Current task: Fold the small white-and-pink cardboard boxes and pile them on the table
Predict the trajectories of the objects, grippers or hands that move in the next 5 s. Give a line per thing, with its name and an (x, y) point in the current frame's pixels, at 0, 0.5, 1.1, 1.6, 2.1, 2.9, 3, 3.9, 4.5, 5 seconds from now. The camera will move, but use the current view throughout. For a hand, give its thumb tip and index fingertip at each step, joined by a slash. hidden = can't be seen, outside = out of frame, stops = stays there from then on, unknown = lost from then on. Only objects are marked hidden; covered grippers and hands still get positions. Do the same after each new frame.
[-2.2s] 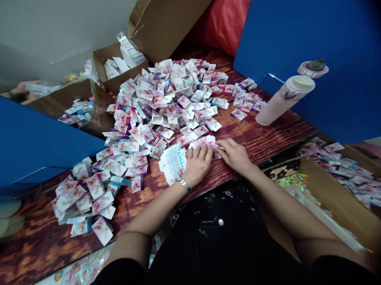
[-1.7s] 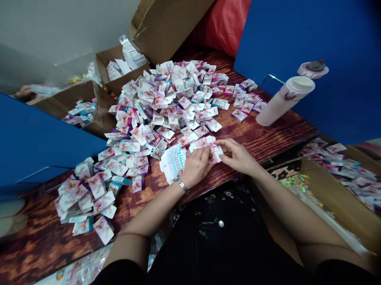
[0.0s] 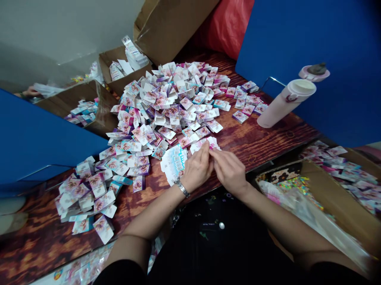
small white-and-pink cardboard box: (211, 156) (160, 96) (162, 98) (162, 98) (162, 98) (162, 98) (162, 98) hidden hidden hidden
small white-and-pink cardboard box: hidden hidden hidden hidden hidden hidden hidden hidden (210, 145) (206, 132)
left hand: (211, 161)/(211, 142) (197, 129)/(182, 100) (212, 166)/(213, 150) (209, 162)/(211, 150) (210, 162)/(211, 148) (213, 160)/(210, 145) (213, 161)/(211, 149) (208, 150)/(205, 132) (210, 152)/(209, 139) (208, 143)/(203, 125)
right hand: (216, 160)/(207, 151) (214, 158)/(215, 149) (221, 150)/(220, 149) (219, 159)/(215, 149) (215, 158)/(216, 150) (217, 159)/(215, 155) (217, 161)/(212, 157) (212, 149)/(206, 141) (214, 153)/(216, 147) (207, 124)/(207, 125)

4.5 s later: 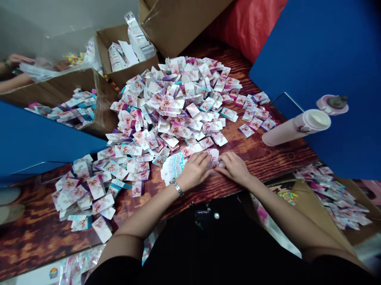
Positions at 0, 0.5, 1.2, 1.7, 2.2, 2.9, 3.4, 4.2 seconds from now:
small white-and-pink cardboard box: (213, 160) (211, 150) (209, 135) (206, 137) (200, 131) hidden hidden hidden
left hand: (213, 170)/(213, 156) (211, 160)/(209, 142) (209, 145)/(203, 128) (206, 149)/(203, 131) (200, 135)/(194, 111) (207, 163)/(207, 151) (203, 165)/(203, 154) (199, 163)/(201, 153)
right hand: (215, 167)/(218, 161) (215, 144)/(213, 142) (215, 143)/(214, 135) (209, 137)/(208, 135) (209, 145)/(206, 131) (210, 162)/(211, 154) (210, 160)/(211, 156) (207, 167)/(206, 158)

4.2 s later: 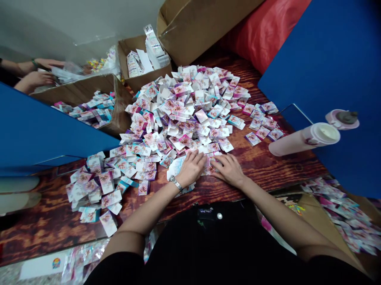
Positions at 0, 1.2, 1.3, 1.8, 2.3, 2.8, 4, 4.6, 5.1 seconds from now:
small white-and-pink cardboard box: (209, 165) (217, 153) (216, 152) (217, 152) (216, 148) (212, 147) hidden hidden hidden
small white-and-pink cardboard box: hidden hidden hidden hidden hidden hidden (218, 157) (217, 149) (215, 151)
left hand: (204, 167)/(207, 158) (213, 160)/(213, 142) (212, 160)/(213, 143) (212, 159)/(214, 147) (213, 158)/(215, 147) (210, 156)/(211, 139) (213, 162)/(217, 149) (215, 160)/(217, 147) (213, 158)/(214, 141)
right hand: (212, 172)/(211, 163) (218, 150)/(215, 145) (218, 151)/(214, 145) (217, 154)/(215, 148) (219, 155)/(215, 148) (218, 151)/(210, 147) (222, 152)/(220, 147) (221, 158)/(216, 151) (219, 150)/(216, 148)

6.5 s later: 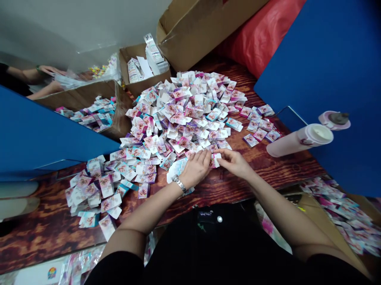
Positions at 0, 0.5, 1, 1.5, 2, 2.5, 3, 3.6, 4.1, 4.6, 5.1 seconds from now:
small white-and-pink cardboard box: (214, 159) (215, 157) (215, 151) (211, 152) (197, 121) hidden hidden hidden hidden hidden hidden
small white-and-pink cardboard box: hidden hidden hidden hidden (208, 162) (210, 160) (213, 160) (216, 157) (214, 160) (214, 154) (211, 153)
left hand: (211, 166)/(211, 151) (210, 164)/(213, 153) (212, 162)/(212, 150) (210, 162)/(210, 142) (211, 135)/(191, 104) (207, 164)/(208, 150) (209, 169)/(211, 155) (211, 164)/(213, 150) (216, 169)/(211, 156) (213, 162)/(213, 150) (213, 161)/(211, 143)
right hand: (217, 160)/(212, 154) (216, 158)/(215, 154) (219, 159)/(214, 153) (215, 153)/(210, 151) (220, 152)/(217, 145) (212, 165)/(211, 154) (215, 160)/(213, 157) (216, 160)/(216, 152) (215, 157)/(217, 156) (219, 157)/(215, 151) (215, 154)/(211, 150)

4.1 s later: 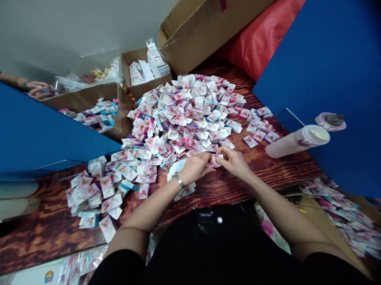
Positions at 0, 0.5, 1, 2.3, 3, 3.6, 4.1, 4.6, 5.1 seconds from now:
small white-and-pink cardboard box: (214, 161) (214, 154) (211, 153) hidden hidden hidden hidden hidden hidden
small white-and-pink cardboard box: hidden hidden hidden (211, 161) (211, 159) (215, 159) (215, 155) (215, 154) (211, 153)
left hand: (216, 170)/(212, 157) (214, 163)/(213, 150) (213, 161)/(211, 144) (206, 167)/(209, 155) (206, 165)/(207, 162) (210, 164)/(212, 153) (212, 163)/(212, 152) (213, 163)/(214, 154) (212, 162)/(211, 145)
right hand: (216, 158)/(217, 156) (219, 158)/(215, 151) (216, 154)/(211, 151) (212, 165)/(212, 156) (215, 164)/(215, 163) (218, 157)/(214, 154) (218, 156)/(218, 149) (223, 153)/(219, 146) (216, 154)/(211, 152)

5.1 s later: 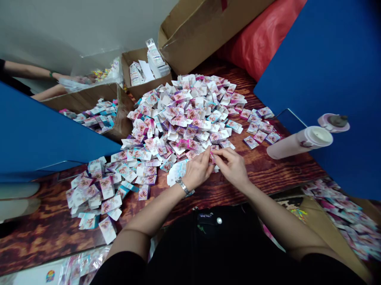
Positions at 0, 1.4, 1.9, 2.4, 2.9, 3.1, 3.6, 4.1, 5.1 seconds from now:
small white-and-pink cardboard box: (211, 154) (183, 120) stops
small white-and-pink cardboard box: hidden (216, 162) (217, 161) (215, 154) (213, 154) (212, 154) (210, 152) hidden hidden
left hand: (212, 163)/(211, 146) (213, 170)/(212, 154) (212, 167)/(214, 157) (213, 165)/(213, 151) (210, 164)/(212, 149) (210, 165)/(211, 146) (209, 157)/(209, 138) (212, 162)/(214, 148) (210, 167)/(212, 153)
right hand: (216, 156)/(211, 154) (218, 161)/(215, 157) (217, 162)/(215, 158) (219, 163)/(213, 159) (216, 155)/(214, 152) (215, 155)/(213, 154) (217, 160)/(213, 149) (213, 168)/(215, 161) (217, 164)/(214, 154)

